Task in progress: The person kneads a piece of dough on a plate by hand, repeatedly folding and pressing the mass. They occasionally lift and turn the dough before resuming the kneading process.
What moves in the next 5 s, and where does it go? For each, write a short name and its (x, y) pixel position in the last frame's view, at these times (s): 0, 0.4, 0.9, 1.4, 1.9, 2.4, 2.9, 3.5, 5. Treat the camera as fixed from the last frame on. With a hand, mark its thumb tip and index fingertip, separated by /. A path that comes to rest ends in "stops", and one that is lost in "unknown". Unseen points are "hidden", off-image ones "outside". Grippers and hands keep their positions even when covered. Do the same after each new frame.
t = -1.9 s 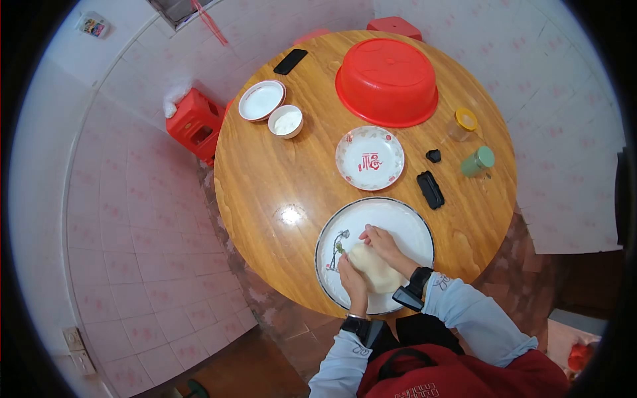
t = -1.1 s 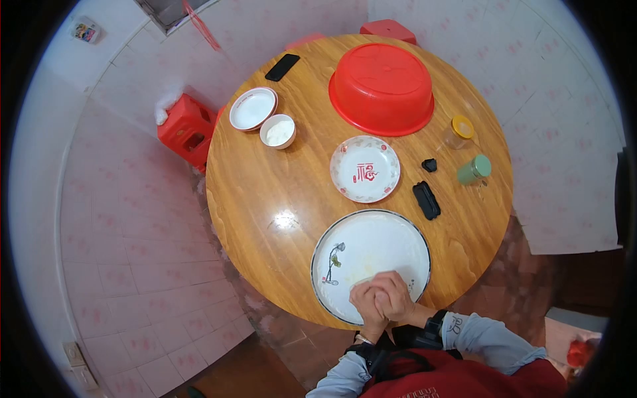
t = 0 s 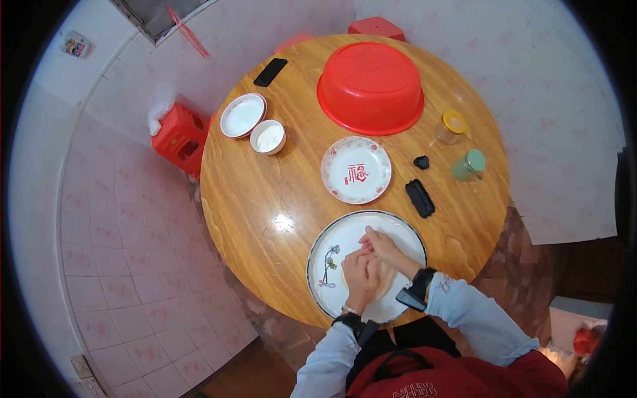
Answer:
lump of pale dough: (380, 279) (363, 300) (364, 274) (364, 277) (363, 304) (362, 288) (369, 278) (364, 297) (374, 286)
left hand: (372, 260)/(372, 256) (347, 288)/(346, 279) (346, 241)/(343, 231) (345, 237)/(342, 230) (346, 293)/(342, 285) (345, 264)/(339, 253) (351, 257)/(347, 248) (339, 273)/(332, 264) (351, 259)/(353, 251)
right hand: (367, 227)/(359, 244) (358, 286)/(356, 280) (350, 236)/(350, 233) (347, 231)/(352, 233) (349, 295)/(351, 292) (346, 259)/(347, 256) (353, 233)/(350, 243) (353, 284)/(354, 277) (355, 240)/(351, 249)

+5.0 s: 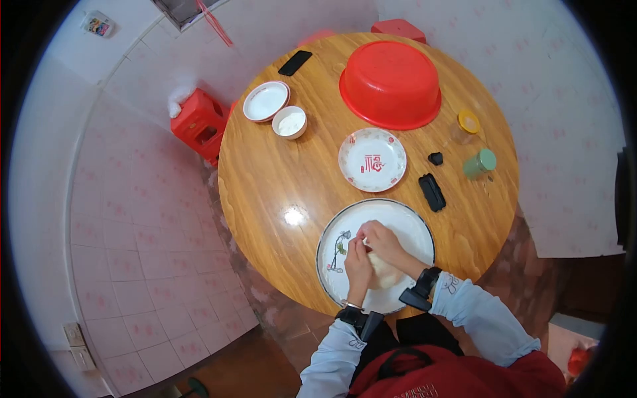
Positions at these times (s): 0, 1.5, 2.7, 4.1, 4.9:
lump of pale dough: (382, 272) (393, 260) (373, 257) (390, 275) (392, 258)
left hand: (362, 243)/(364, 236) (397, 240)/(400, 226) (362, 225)/(363, 218) (393, 272)/(384, 261) (379, 231)/(376, 228)
right hand: (368, 224)/(363, 234) (396, 207)/(382, 224) (367, 217)/(368, 223) (386, 270)/(386, 262) (385, 212)/(375, 222)

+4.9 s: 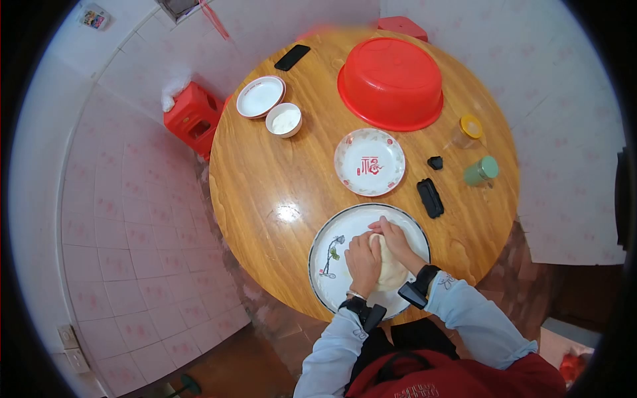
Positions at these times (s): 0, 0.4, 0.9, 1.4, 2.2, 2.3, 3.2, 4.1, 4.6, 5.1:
lump of pale dough: (387, 266) (368, 269) (363, 291) (357, 282) (364, 273) (364, 273) (374, 287) (367, 267) (376, 299) (369, 280)
left hand: (374, 238)/(372, 234) (359, 241)/(355, 232) (358, 280)/(349, 265) (357, 278)/(350, 264) (347, 243)/(349, 230) (336, 252)/(335, 239) (376, 286)/(369, 279) (352, 238)/(350, 227) (372, 290)/(365, 279) (359, 258)/(357, 247)
right hand: (381, 218)/(370, 227) (379, 236)/(361, 249) (354, 276)/(354, 268) (354, 271)/(355, 269) (373, 248)/(366, 249) (379, 252)/(374, 253) (377, 273)/(374, 269) (358, 221)/(357, 227) (373, 285)/(373, 279) (361, 250)/(361, 248)

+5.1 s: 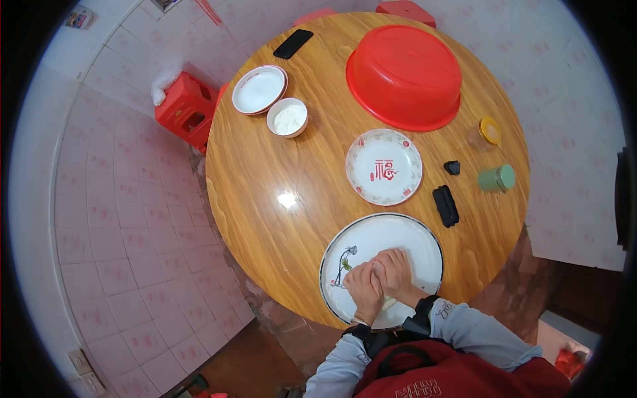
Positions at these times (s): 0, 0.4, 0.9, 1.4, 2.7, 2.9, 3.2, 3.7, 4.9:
lump of pale dough: (384, 296) (382, 283) (389, 304) (381, 291) (370, 280) (370, 275) (373, 285) (371, 303) (378, 319)
left hand: (374, 272)/(371, 261) (364, 245)/(364, 233) (377, 300)/(372, 289) (372, 288)/(367, 277) (338, 278)/(343, 270) (343, 261)/(342, 259) (352, 274)/(351, 266) (375, 301)/(363, 287) (375, 309)/(363, 298)
right hand: (376, 265)/(376, 262) (370, 235)/(372, 237) (384, 287)/(385, 286) (372, 289)/(372, 281) (387, 251)/(376, 256) (388, 230)/(377, 237) (374, 239)/(367, 250) (366, 302)/(366, 293) (372, 306)/(370, 299)

